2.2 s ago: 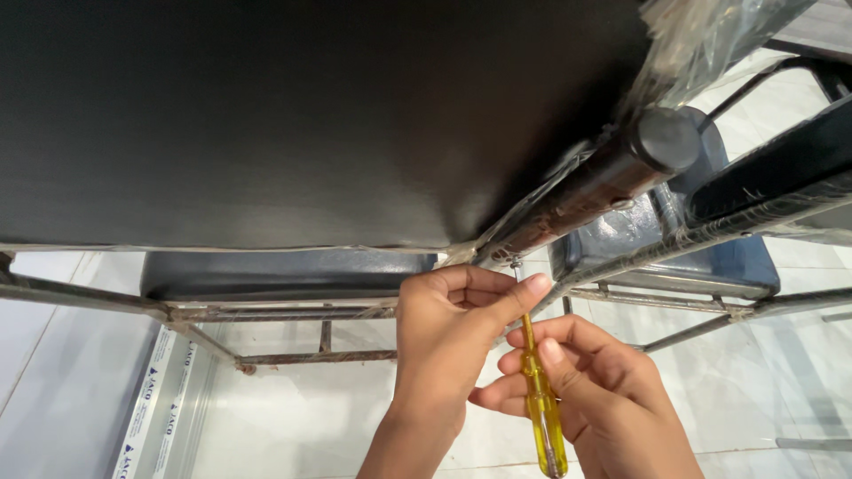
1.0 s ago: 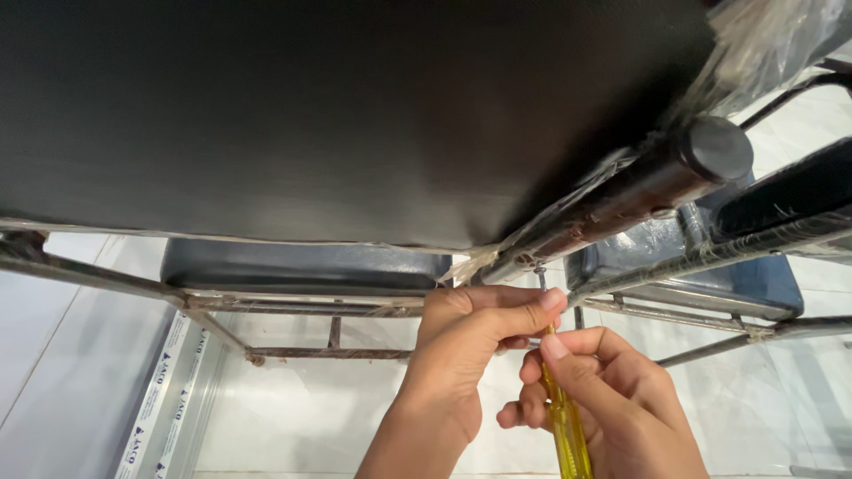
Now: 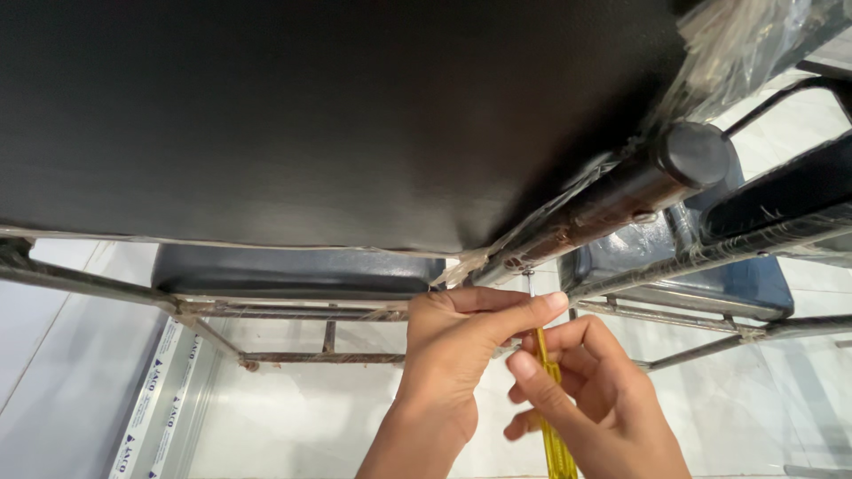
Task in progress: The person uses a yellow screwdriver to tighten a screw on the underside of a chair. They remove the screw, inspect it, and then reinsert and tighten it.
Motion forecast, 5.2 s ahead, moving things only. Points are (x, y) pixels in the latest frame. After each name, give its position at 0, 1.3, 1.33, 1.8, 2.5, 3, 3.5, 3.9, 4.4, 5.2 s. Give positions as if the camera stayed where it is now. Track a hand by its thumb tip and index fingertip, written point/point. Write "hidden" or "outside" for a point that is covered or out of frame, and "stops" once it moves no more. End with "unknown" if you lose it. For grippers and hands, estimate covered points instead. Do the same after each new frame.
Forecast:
yellow screwdriver: (550, 390) (524, 391) (524, 390) (550, 376) (562, 387) (568, 384) (570, 384) (571, 381) (570, 381) (553, 377)
left hand: (555, 303)/(539, 311) (536, 301)/(564, 322) (538, 299)/(567, 321) (551, 292)/(560, 300) (559, 304)/(566, 317) (557, 304)/(559, 320) (565, 304)/(562, 318) (563, 298)/(560, 311) (563, 301)/(560, 319) (555, 296)/(568, 322)
right hand: (519, 360)/(530, 351) (538, 354)/(510, 341) (539, 354)/(508, 342) (566, 338)/(522, 343) (570, 347)/(524, 360) (580, 353)/(569, 380) (585, 353)/(574, 371) (578, 346)/(572, 360) (560, 353)/(562, 362) (562, 335)/(546, 363)

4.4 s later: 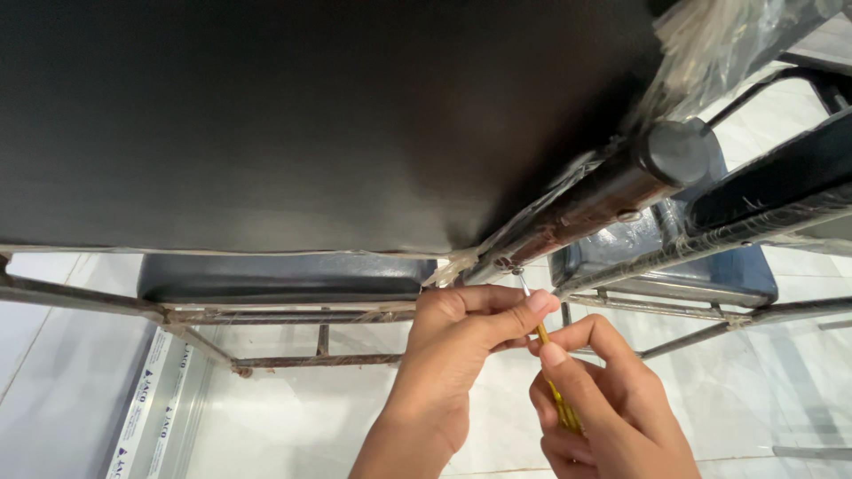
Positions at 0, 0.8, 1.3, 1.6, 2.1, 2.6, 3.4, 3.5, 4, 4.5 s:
yellow screwdriver: (556, 377) (539, 373) (536, 366) (511, 373) (513, 374) (538, 375) (512, 380) (521, 383) (518, 380) (548, 369)
left hand: (547, 298)/(545, 316) (539, 293)/(553, 318) (524, 295)/(545, 310) (517, 299)/(531, 315) (525, 294)/(535, 307) (518, 295)/(532, 305) (508, 301)/(520, 306) (515, 288)/(515, 314) (524, 291)/(540, 304) (518, 285)/(534, 294)
right hand: (547, 349)/(549, 358) (548, 331)/(533, 360) (535, 316)/(553, 389) (514, 322)/(508, 337) (525, 324)/(529, 336) (548, 322)/(549, 349) (530, 318)/(517, 336) (541, 325)/(512, 330) (526, 320)/(508, 331) (520, 314)/(540, 345)

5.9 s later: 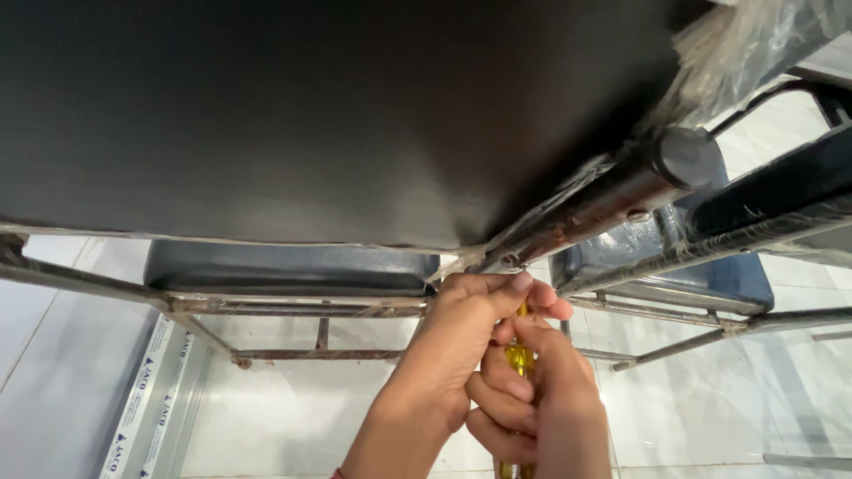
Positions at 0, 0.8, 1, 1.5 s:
yellow screwdriver: (519, 366) (540, 373) (541, 373) (531, 355)
left hand: (518, 277)/(539, 311) (521, 274)/(553, 308) (521, 288)/(541, 310) (519, 287)/(534, 294)
right hand: (535, 330)/(510, 345) (550, 306)/(529, 320) (553, 312)/(535, 330) (519, 315)/(518, 289)

